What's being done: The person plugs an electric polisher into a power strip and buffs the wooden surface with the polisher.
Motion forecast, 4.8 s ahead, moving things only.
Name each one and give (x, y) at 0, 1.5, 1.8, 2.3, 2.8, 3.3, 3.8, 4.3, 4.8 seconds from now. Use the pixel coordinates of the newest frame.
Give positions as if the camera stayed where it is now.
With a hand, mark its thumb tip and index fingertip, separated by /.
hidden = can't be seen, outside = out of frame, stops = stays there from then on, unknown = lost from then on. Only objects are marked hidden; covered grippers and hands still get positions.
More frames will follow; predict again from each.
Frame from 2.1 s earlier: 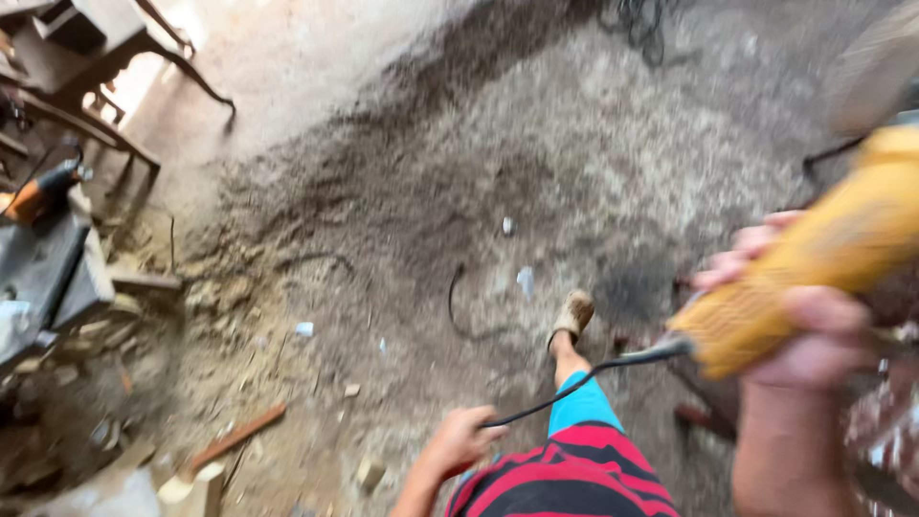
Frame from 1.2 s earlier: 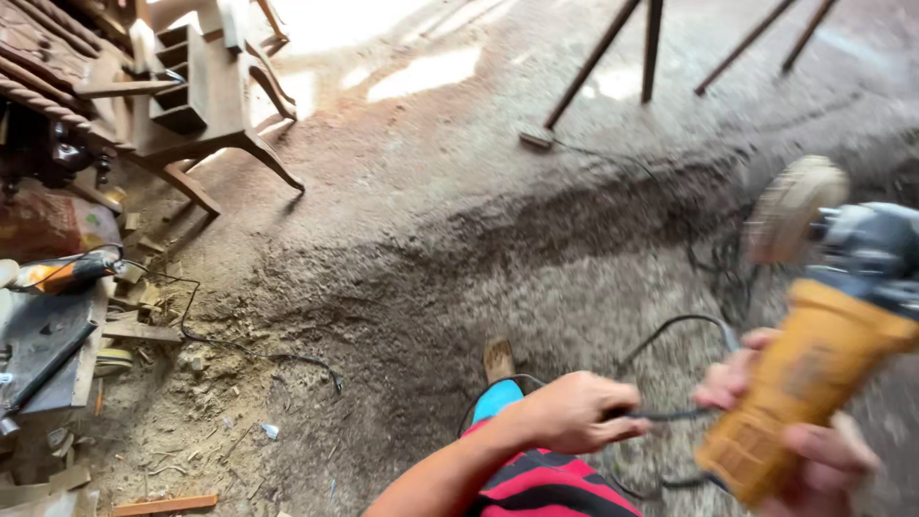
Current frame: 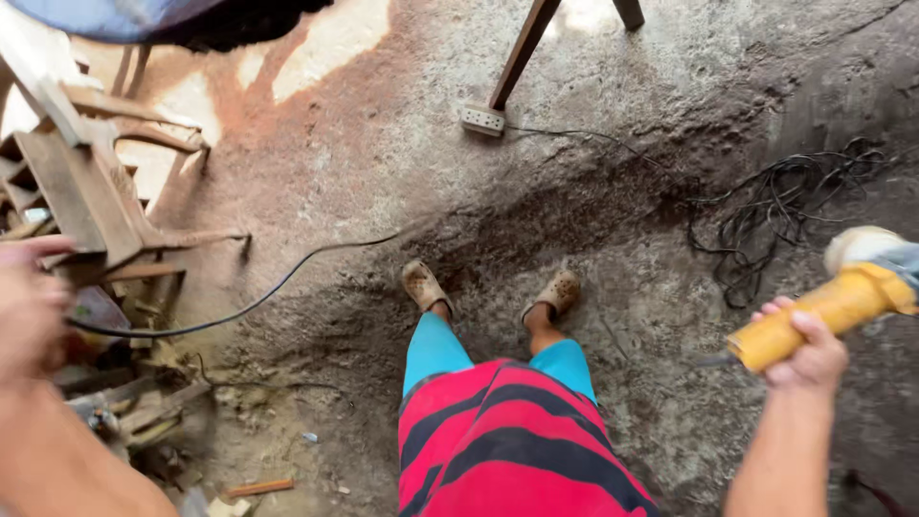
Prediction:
yellow electric polisher: (833, 304) (685, 217) (683, 215) (677, 223) (685, 218) (682, 211) (693, 201) (729, 186) (848, 97)
white power strip: (482, 121) (482, 121) (482, 121) (561, 81) stops
black power cord with plug: (244, 309) (423, 219) (420, 220) (425, 219) (423, 227) (420, 234) (433, 229) (456, 146) (456, 146)
left hand: (22, 252)/(35, 226) (485, 74)/(471, 81) (478, 76)/(470, 87) (491, 94)/(481, 101) (476, 100)/(463, 105) (468, 93)/(454, 107) (475, 84)/(463, 95) (736, 275)/(761, 239) (813, 310)/(903, 248)
right hand: (799, 316)/(790, 297) (673, 229)/(662, 219) (670, 228)/(659, 218) (667, 233)/(654, 225) (675, 227)/(661, 219) (674, 221)/(659, 215) (682, 213)/(670, 203) (710, 218)/(681, 213) (805, 178)/(762, 148)

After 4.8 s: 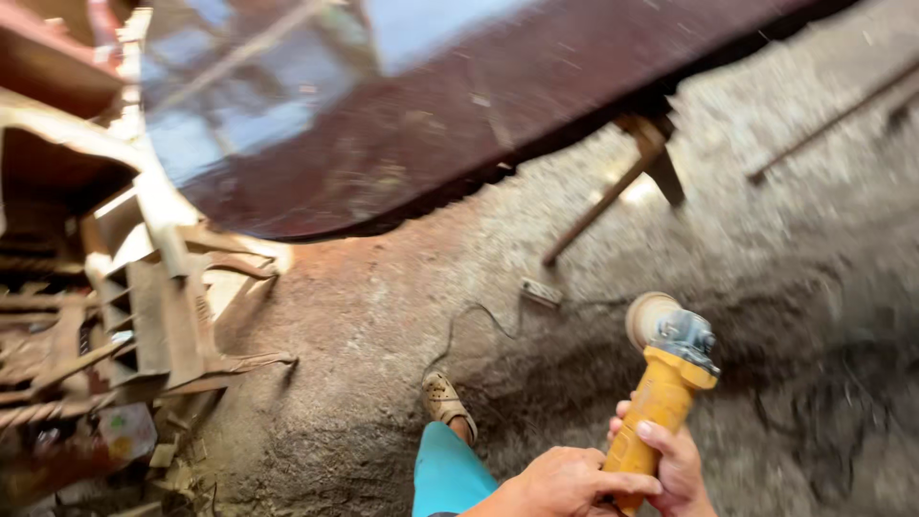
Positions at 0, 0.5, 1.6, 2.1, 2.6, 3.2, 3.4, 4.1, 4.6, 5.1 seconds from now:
yellow electric polisher: (661, 391) (593, 329) (239, 219) (225, 238) (219, 229) (250, 232) (199, 238) (199, 237) (235, 236) (235, 247)
left hand: (617, 514)/(654, 489) (514, 484)/(536, 479) (207, 237)/(259, 230) (186, 244)/(233, 258) (179, 237)/(231, 250) (203, 240)/(253, 255) (162, 246)/(209, 260) (145, 236)/(200, 253) (186, 238)/(231, 253) (198, 253)/(243, 270)
right hand: (643, 428)/(634, 399) (563, 402)/(571, 360) (219, 250)/(248, 237) (194, 278)/(233, 261) (185, 258)/(227, 243) (215, 268)/(255, 252) (163, 263)/(205, 247) (164, 278)/(211, 265) (198, 278)/(240, 263) (203, 278)/(242, 263)

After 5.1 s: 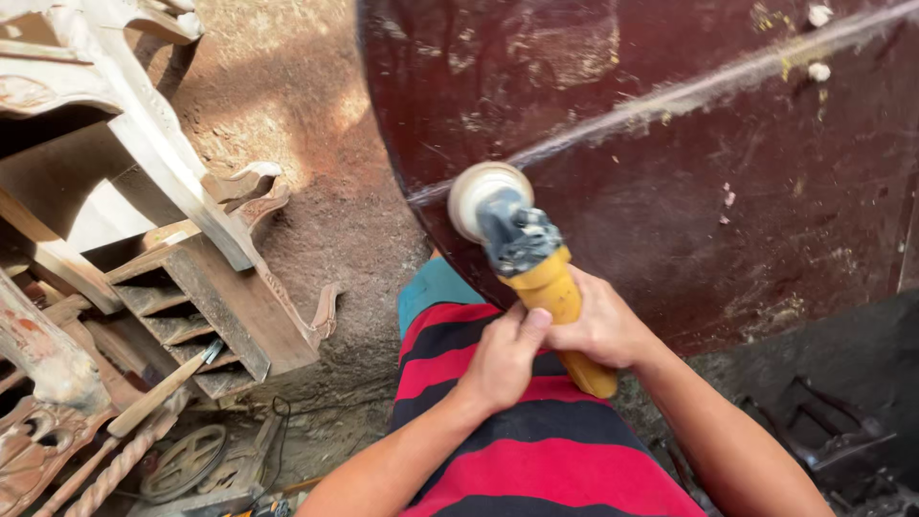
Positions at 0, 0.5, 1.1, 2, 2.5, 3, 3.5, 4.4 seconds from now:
yellow electric polisher: (536, 273) (609, 247) (581, 261) (709, 200) (729, 184) (695, 205) (680, 182) (586, 204)
left hand: (547, 310)/(557, 295) (610, 284)/(620, 269) (598, 297)/(607, 284) (722, 226)/(688, 232) (755, 208)/(707, 220) (709, 238)/(683, 232) (683, 208)/(679, 211) (599, 231)/(603, 220)
right hand: (542, 326)/(534, 281) (601, 305)/(593, 255) (584, 317)/(579, 272) (690, 249)/(683, 215) (711, 240)/(697, 202) (692, 259)/(679, 216) (669, 242)/(656, 197) (593, 262)/(578, 214)

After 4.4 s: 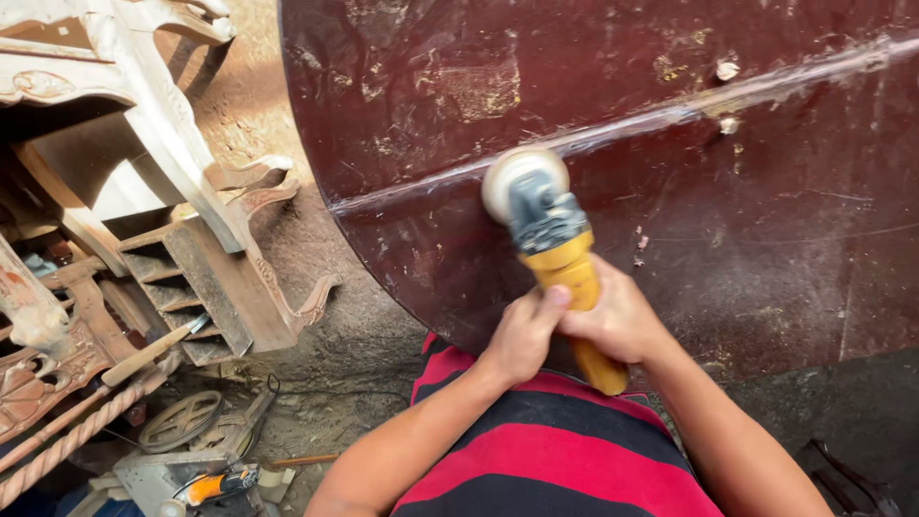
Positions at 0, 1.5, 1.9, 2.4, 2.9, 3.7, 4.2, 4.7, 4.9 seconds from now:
yellow electric polisher: (556, 258) (568, 247) (550, 238) (635, 246) (501, 241) (441, 231) (493, 230) (582, 219) (528, 248)
left hand: (559, 285)/(575, 275) (565, 272)/(572, 276) (547, 260)/(571, 262) (494, 213)/(453, 157) (437, 286)/(425, 259) (421, 254)/(459, 256) (474, 249)/(508, 252) (566, 234)/(575, 244) (516, 275)/(534, 270)
right hand: (554, 314)/(550, 267) (553, 300)/(552, 259) (544, 287)/(542, 248) (612, 297)/(612, 262) (488, 297)/(493, 263) (436, 279)/(442, 245) (483, 278)/(491, 245) (554, 258)/(565, 230) (517, 302)/(523, 259)

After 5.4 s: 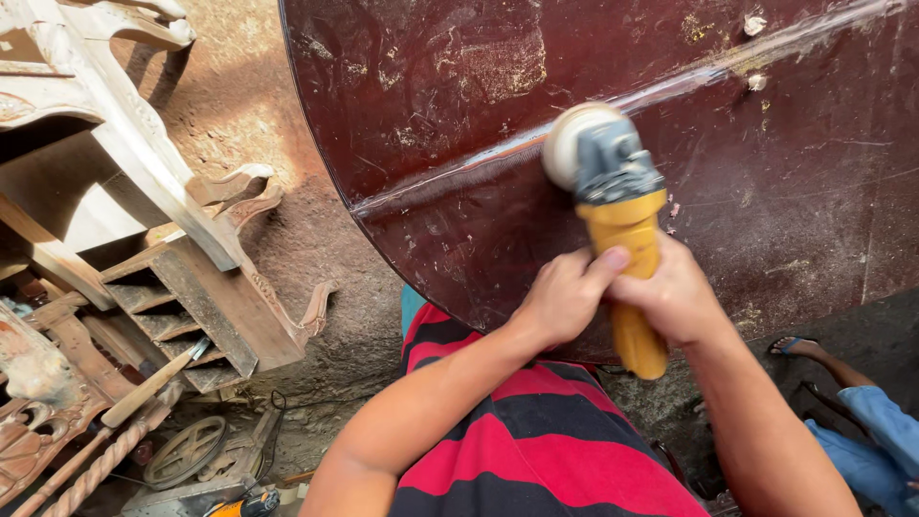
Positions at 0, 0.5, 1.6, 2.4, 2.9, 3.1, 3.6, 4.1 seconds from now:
yellow electric polisher: (619, 225) (563, 249) (635, 240) (665, 226) (630, 249) (618, 244) (593, 244) (676, 230)
left hand: (619, 247)/(615, 254) (574, 278)/(579, 271) (649, 268)/(631, 266) (685, 250)/(656, 253) (646, 278)/(634, 269) (636, 278)/(632, 271) (614, 276)/(611, 265) (676, 256)/(657, 257)
right hand: (603, 280)/(600, 239) (562, 308)/(560, 261) (632, 292)/(625, 245) (658, 273)/(650, 234) (630, 296)/(624, 255) (622, 304)/(621, 263) (598, 304)/(593, 261) (659, 273)/(655, 232)

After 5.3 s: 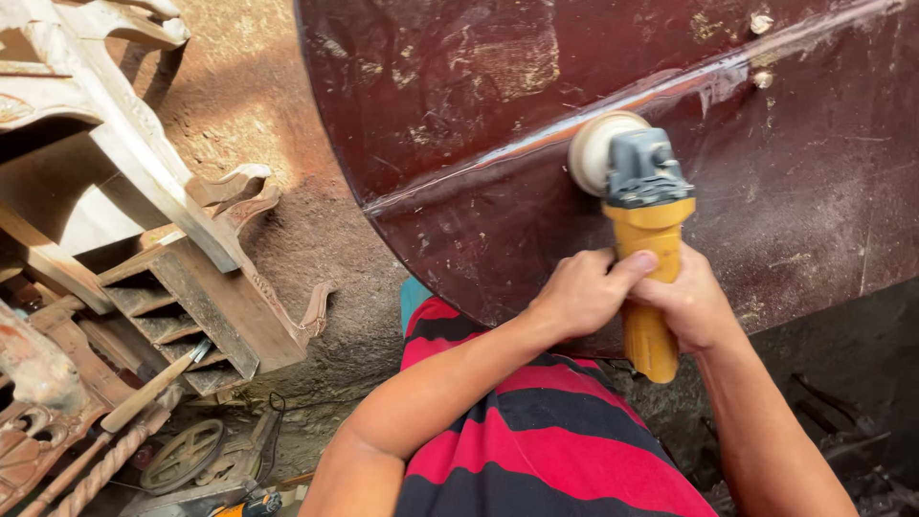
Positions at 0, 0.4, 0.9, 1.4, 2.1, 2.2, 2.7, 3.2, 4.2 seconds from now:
yellow electric polisher: (646, 233) (536, 272) (608, 256) (503, 281) (499, 297) (512, 291) (712, 329) (785, 400) (851, 237)
left hand: (643, 262)/(629, 270) (549, 301)/(556, 288) (607, 286)/(600, 274) (508, 309)/(524, 307) (506, 333)/(519, 314) (522, 325)/(531, 309) (639, 398)/(633, 354) (704, 419)/(697, 386) (789, 273)/(764, 243)
right hand: (628, 280)/(626, 249) (549, 326)/(538, 282) (600, 307)/(592, 266) (513, 335)/(501, 288) (522, 351)/(513, 304) (528, 346)/(518, 300) (697, 370)/(677, 335) (763, 429)/(743, 399) (824, 284)/(815, 251)

